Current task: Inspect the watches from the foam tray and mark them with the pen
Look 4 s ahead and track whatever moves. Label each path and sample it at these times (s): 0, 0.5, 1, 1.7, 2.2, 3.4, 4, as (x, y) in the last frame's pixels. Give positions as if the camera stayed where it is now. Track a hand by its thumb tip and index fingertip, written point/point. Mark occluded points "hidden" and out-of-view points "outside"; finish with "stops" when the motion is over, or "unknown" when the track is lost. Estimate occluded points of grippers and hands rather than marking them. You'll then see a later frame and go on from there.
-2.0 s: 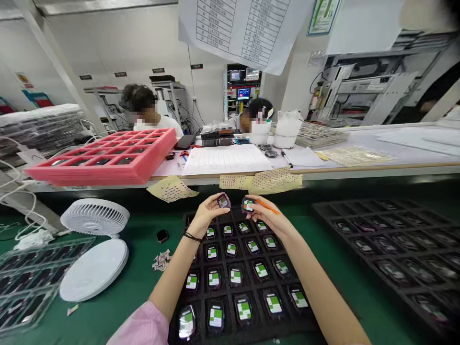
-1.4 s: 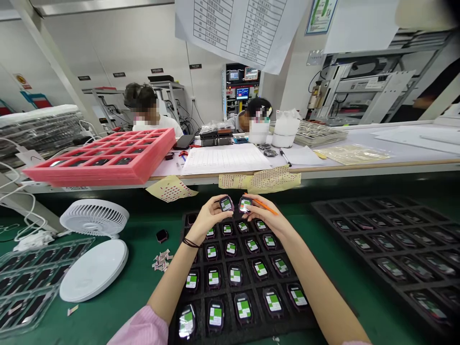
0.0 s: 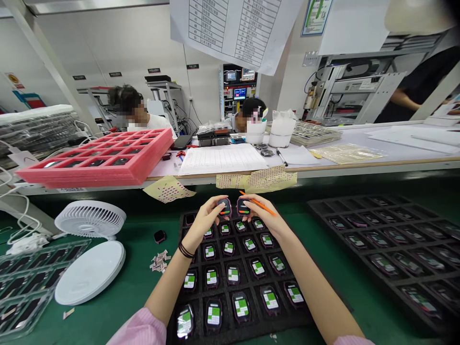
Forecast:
left hand: (227, 203)/(228, 197) (231, 213)/(228, 195) (231, 215)/(225, 194) (220, 199)/(225, 196) (226, 204)/(224, 195) stops

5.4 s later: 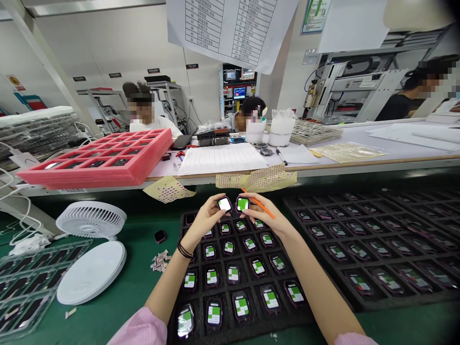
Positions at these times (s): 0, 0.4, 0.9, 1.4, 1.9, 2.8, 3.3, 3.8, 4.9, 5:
orange pen: (259, 203) (259, 203) (261, 202) (257, 204) (260, 203) (248, 214) (257, 218) (255, 220) (280, 228) (281, 229)
purple smartwatch: (224, 204) (222, 207) (225, 208) (218, 210) (223, 206) (228, 218) (234, 226) (232, 225) (230, 219) (231, 219)
purple smartwatch: (243, 204) (245, 205) (250, 207) (244, 207) (247, 206) (235, 216) (241, 223) (239, 221) (235, 216) (236, 216)
left hand: (228, 209)/(226, 195) (225, 202)/(227, 201) (232, 213)/(229, 201) (226, 203)/(224, 205) (230, 210)/(226, 199) (227, 222)/(235, 208) (234, 232)/(244, 211) (236, 230)/(244, 211) (231, 227)/(235, 204) (231, 227)/(235, 205)
right hand: (243, 211)/(239, 196) (241, 211)/(241, 199) (245, 199)/(245, 201) (240, 214)/(240, 201) (244, 201)/(243, 198) (235, 210)/(229, 203) (241, 227)/(230, 218) (235, 230)/(226, 216) (273, 210)/(259, 231) (270, 211)/(257, 230)

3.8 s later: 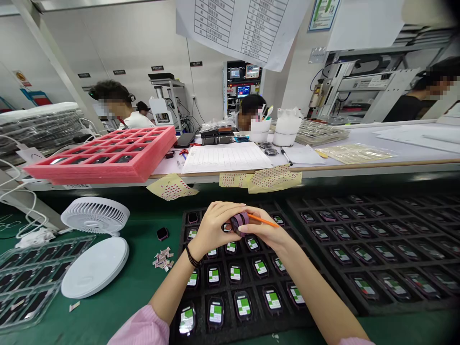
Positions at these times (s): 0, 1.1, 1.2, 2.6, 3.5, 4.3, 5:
orange pen: (260, 219) (287, 229) (287, 229) (258, 209) (269, 207) (241, 205) (219, 223)
purple smartwatch: (236, 224) (235, 218) (235, 218) (231, 216) (227, 205) (224, 211) (223, 214)
purple smartwatch: (244, 220) (240, 215) (240, 215) (239, 214) (245, 207) (237, 208) (238, 213)
left hand: (240, 229)/(248, 210) (235, 226)/(239, 203) (234, 226)/(239, 204) (242, 225)/(240, 200) (238, 217)/(227, 194) (228, 217)/(227, 207) (188, 241)/(193, 229)
right hand: (239, 229)/(231, 215) (279, 210)/(264, 230) (277, 211)/(262, 230) (237, 214)/(254, 215) (250, 207)/(265, 212) (236, 207)/(239, 206) (214, 228)/(214, 228)

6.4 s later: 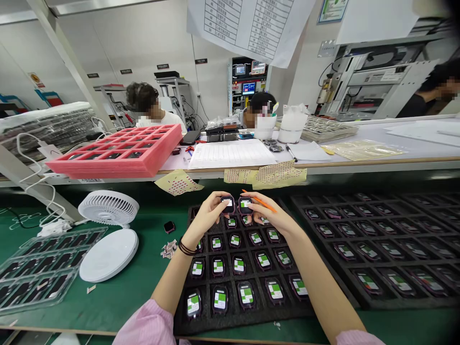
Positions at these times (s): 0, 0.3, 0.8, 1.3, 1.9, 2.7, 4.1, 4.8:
left hand: (231, 200)/(230, 196) (233, 204)/(229, 198) (230, 203)/(231, 199) (234, 212)/(231, 192) (228, 202)/(224, 190) (230, 204)/(226, 190) (228, 200)/(227, 192) (228, 201)/(230, 194)

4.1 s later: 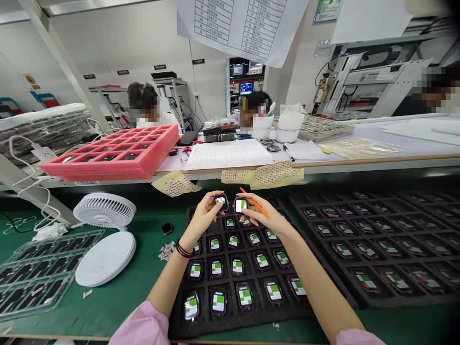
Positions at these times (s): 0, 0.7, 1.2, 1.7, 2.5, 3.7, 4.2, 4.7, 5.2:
orange pen: (255, 203) (260, 202) (256, 203) (261, 201) (258, 201) (257, 202) (248, 212) (256, 214) (253, 215)
purple smartwatch: (221, 202) (225, 204) (220, 204) (225, 202) (222, 204) (227, 205) (231, 218) stops
purple smartwatch: (241, 205) (248, 206) (242, 205) (249, 205) (245, 205) (243, 205) (238, 212) (241, 218) (240, 218)
left hand: (225, 201)/(224, 193) (225, 202)/(228, 195) (220, 197)/(225, 197) (230, 210)/(227, 194) (228, 206)/(226, 197) (235, 216)/(231, 196) (237, 226)/(239, 208) stops
right hand: (241, 209)/(237, 196) (244, 200)/(241, 198) (240, 213)/(237, 197) (244, 198)/(243, 198) (242, 207)/(239, 197) (243, 200)/(239, 196) (233, 215)/(229, 204) (240, 220)/(232, 210) (236, 224)/(230, 209)

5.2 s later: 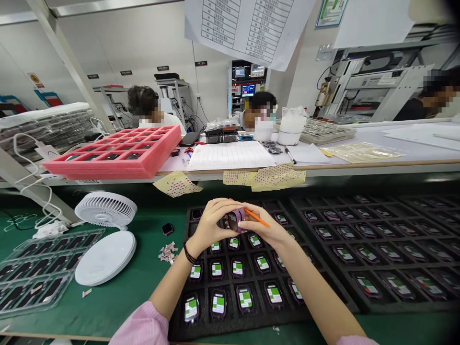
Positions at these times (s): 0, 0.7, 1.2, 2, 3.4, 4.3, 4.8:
orange pen: (255, 217) (284, 220) (284, 223) (283, 228) (253, 215) (260, 211) (266, 208)
purple smartwatch: (235, 221) (231, 215) (233, 216) (235, 218) (234, 217) (236, 213) (221, 200)
purple smartwatch: (241, 219) (236, 213) (237, 214) (239, 216) (241, 215) (244, 211) (247, 207)
left hand: (241, 227)/(243, 207) (236, 225)/(236, 203) (237, 225)/(236, 204) (238, 227)/(238, 205) (236, 222)/(239, 205) (242, 224)/(244, 205) (228, 211)/(219, 189)
right hand: (238, 225)/(232, 210) (288, 205)/(261, 218) (283, 208)/(260, 224) (280, 213)/(256, 226) (231, 222)/(250, 220) (240, 215)/(260, 218) (249, 205)/(265, 214)

